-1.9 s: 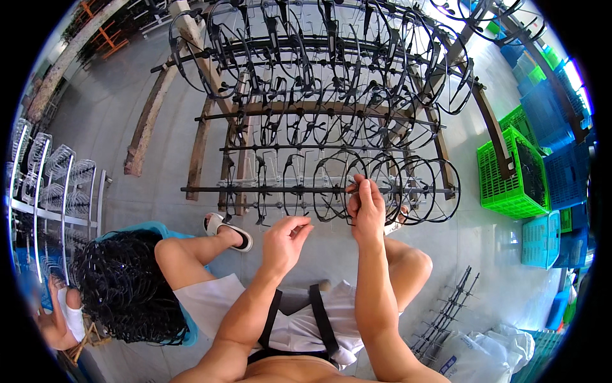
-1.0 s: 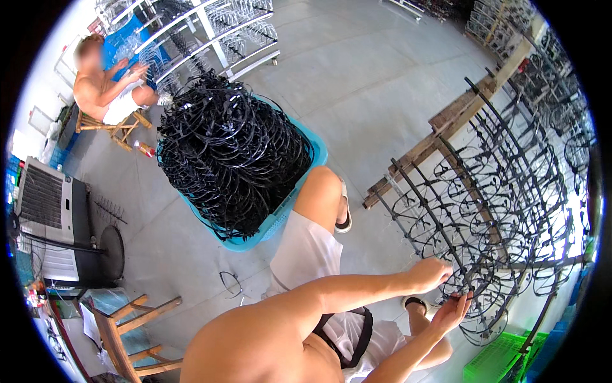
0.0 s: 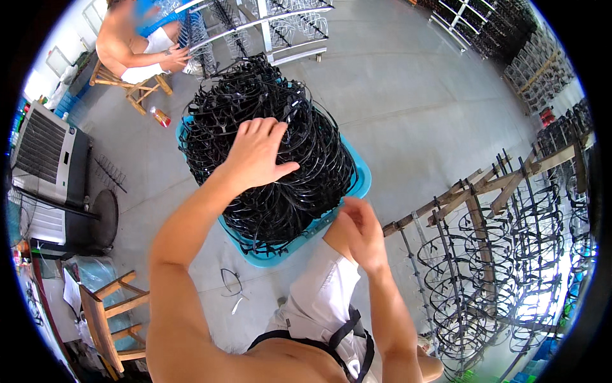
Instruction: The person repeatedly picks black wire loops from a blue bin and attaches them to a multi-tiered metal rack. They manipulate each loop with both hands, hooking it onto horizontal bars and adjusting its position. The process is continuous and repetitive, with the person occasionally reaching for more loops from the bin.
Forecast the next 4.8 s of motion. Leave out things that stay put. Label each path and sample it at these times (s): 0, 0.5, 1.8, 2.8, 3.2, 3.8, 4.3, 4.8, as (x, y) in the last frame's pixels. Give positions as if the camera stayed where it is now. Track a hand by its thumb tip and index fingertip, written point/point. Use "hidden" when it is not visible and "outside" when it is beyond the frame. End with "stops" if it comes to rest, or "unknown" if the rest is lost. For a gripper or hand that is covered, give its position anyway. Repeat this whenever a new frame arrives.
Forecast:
bunch of black plastic loops: hidden hidden (283, 166) (325, 195) (339, 261) (394, 300) (401, 290) (405, 293)
black plastic loop: hidden hidden hidden hidden hidden (442, 312) (464, 314) (463, 300)
left hand: (287, 160)/(281, 125) (283, 156)/(280, 134) (275, 142)/(281, 129) (269, 147)/(280, 137) (368, 243)/(379, 241) (409, 298)/(411, 292) (423, 294)/(435, 286) (427, 297)/(430, 291)
right hand: (343, 218)/(346, 203) (307, 169)/(319, 164) (294, 147)/(293, 143) (348, 177)/(338, 176) (375, 252)/(358, 241) (430, 330)/(427, 323) (457, 320)/(452, 317) (464, 307)/(459, 303)

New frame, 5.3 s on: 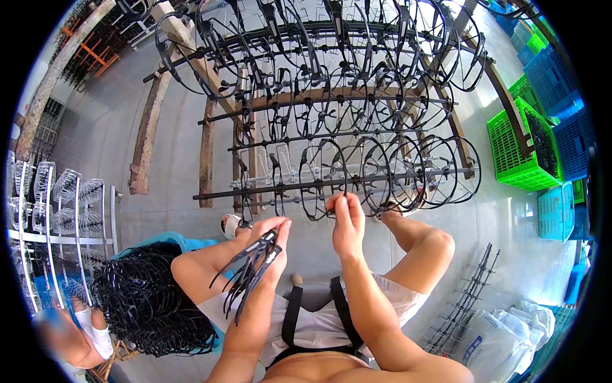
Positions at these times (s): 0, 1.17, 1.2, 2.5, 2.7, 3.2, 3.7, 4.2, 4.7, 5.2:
bunch of black plastic loops: (251, 263) (249, 270) (250, 272) (232, 271) (232, 271) (232, 265) (217, 266) (228, 276) (219, 287) (201, 284)
black plastic loop: (325, 177) (295, 191) (295, 191) hidden hidden hidden hidden hidden hidden hidden
black plastic loop: hidden hidden hidden hidden hidden hidden hidden hidden (222, 251) (281, 220)
left hand: (287, 223)/(280, 220) (241, 240)/(248, 235) (238, 240)/(245, 235) (258, 234)/(251, 228) (257, 233)/(252, 228) (258, 225)/(252, 222) (240, 233)/(240, 230) (208, 257)/(232, 248) (229, 265)/(237, 259) (219, 260)/(220, 255)
right hand: (339, 200)/(334, 195) (286, 258)/(287, 241) (283, 261)/(282, 246) (300, 178)/(291, 182) (301, 184)/(292, 186) (292, 221)/(297, 207) (285, 225)/(297, 206) (250, 260)/(251, 249) (252, 263)/(249, 256) (301, 227)/(291, 223)

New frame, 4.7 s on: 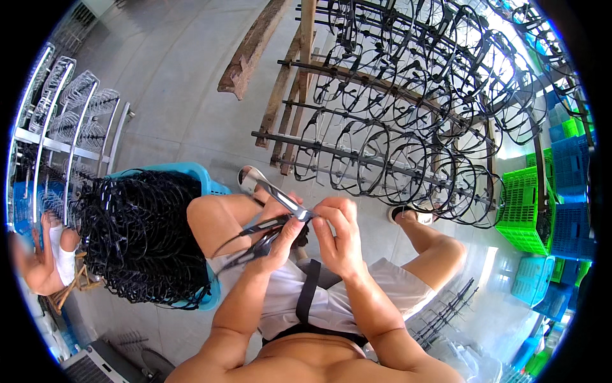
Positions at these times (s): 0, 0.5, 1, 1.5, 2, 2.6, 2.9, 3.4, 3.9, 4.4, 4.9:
bunch of black plastic loops: (268, 239) (240, 231) (274, 225) (272, 222) (268, 203) (240, 172) (226, 166) hidden hidden hidden hidden
black rod with wire hooks: (381, 165) (381, 165) (381, 165) (381, 165) (381, 165) (384, 168) (369, 155) hidden hidden outside outside
black plastic loop: (285, 199) (375, 186) (332, 152) (327, 147) (326, 148) hidden hidden hidden hidden hidden hidden
left hand: (292, 217)/(298, 212) (273, 209)/(275, 203) (317, 190)/(318, 182) (315, 187)/(313, 179) (315, 178)/(316, 172) (271, 140)/(270, 129) (265, 133)/(266, 129) unknown
right hand: (315, 222)/(315, 214) (396, 198)/(383, 192) (338, 151)/(336, 147) (334, 150)/(329, 143) (318, 183)/(327, 165) (487, 231)/(497, 220) (475, 196)/(478, 195) unknown

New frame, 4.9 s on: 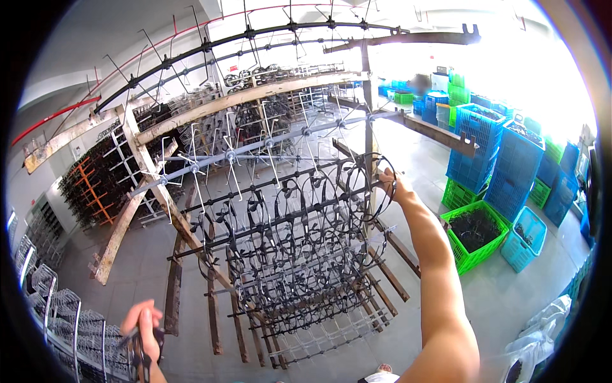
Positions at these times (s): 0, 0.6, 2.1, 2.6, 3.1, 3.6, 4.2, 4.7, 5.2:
bunch of black plastic loops: (142, 352) (131, 224) (267, 380) (261, 382) outside outside outside outside outside
black rod with wire hooks: (287, 218) (295, 230) (295, 230) (295, 230) hidden hidden hidden hidden hidden
gray rod with white hooks: (258, 146) (261, 138) (324, 349) (337, 335) (331, 337) stops
left hand: (143, 308)/(148, 301) (150, 189)/(157, 192) (271, 360)/(275, 360) (261, 364)/(264, 364) (263, 379)/(274, 377) outside outside outside/(287, 382) outside/(308, 381)
right hand: (383, 186)/(385, 183) (395, 101)/(380, 109) (398, 311)/(394, 310) (384, 308)/(384, 314) (387, 328)/(385, 331) outside/(296, 382) outside outside (385, 354)/(380, 350)

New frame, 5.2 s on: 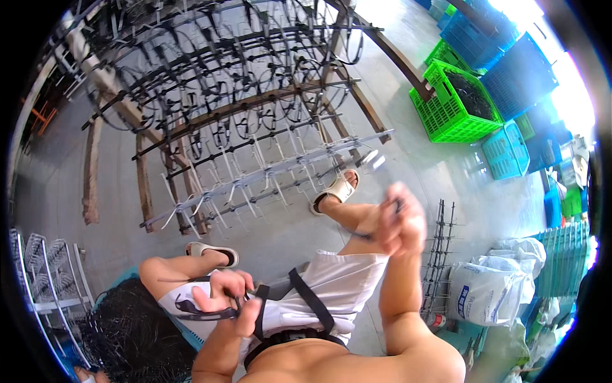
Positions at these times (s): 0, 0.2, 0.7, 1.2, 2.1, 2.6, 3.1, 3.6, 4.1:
bunch of black plastic loops: (212, 302) (236, 261) (278, 228) (279, 229) (281, 227) (280, 224) (278, 224) (271, 216) (272, 219)
black plastic loop: (381, 196) (396, 117) (362, 144) (360, 140) (364, 142) (367, 142) (365, 141) (366, 145) (368, 146)
left hand: (251, 296)/(203, 275) (286, 233)/(284, 215) (312, 199)/(307, 190) (312, 199)/(311, 192) (309, 198)/(310, 191) (310, 195)/(310, 188) (309, 195)/(307, 189) (303, 180)/(301, 176) (306, 185)/(305, 181)
right hand: (403, 214)/(388, 200) (419, 118)/(405, 108) (366, 138)/(362, 140) (362, 137)/(359, 138) (360, 139)/(359, 140) (360, 140)/(359, 142) (365, 139)/(363, 141) (366, 146)/(364, 149) (368, 139)/(364, 142)

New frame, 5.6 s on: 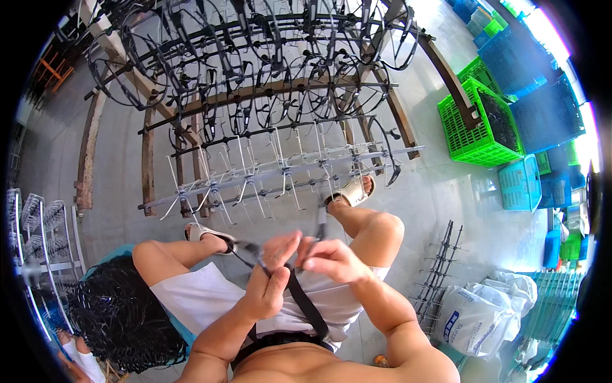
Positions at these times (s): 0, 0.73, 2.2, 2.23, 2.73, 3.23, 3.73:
bunch of black plastic loops: (256, 259) (231, 241) (230, 244) (230, 244) (234, 247) (229, 269) hidden
black plastic loop: (318, 225) (341, 156) (350, 165) (350, 165) (354, 158) (269, 274) (336, 177)
left hand: (286, 273)/(294, 239) (282, 212)/(280, 204) (275, 201)/(275, 195) (275, 202)/(275, 196) (279, 206)/(278, 200) (246, 254)/(265, 220) (262, 248)/(261, 234)
right hand: (311, 268)/(303, 266) (338, 138)/(329, 143) (353, 146)/(341, 147) (353, 146)/(341, 146) (359, 137)/(347, 138) (278, 270)/(259, 253) (393, 164)/(376, 149)

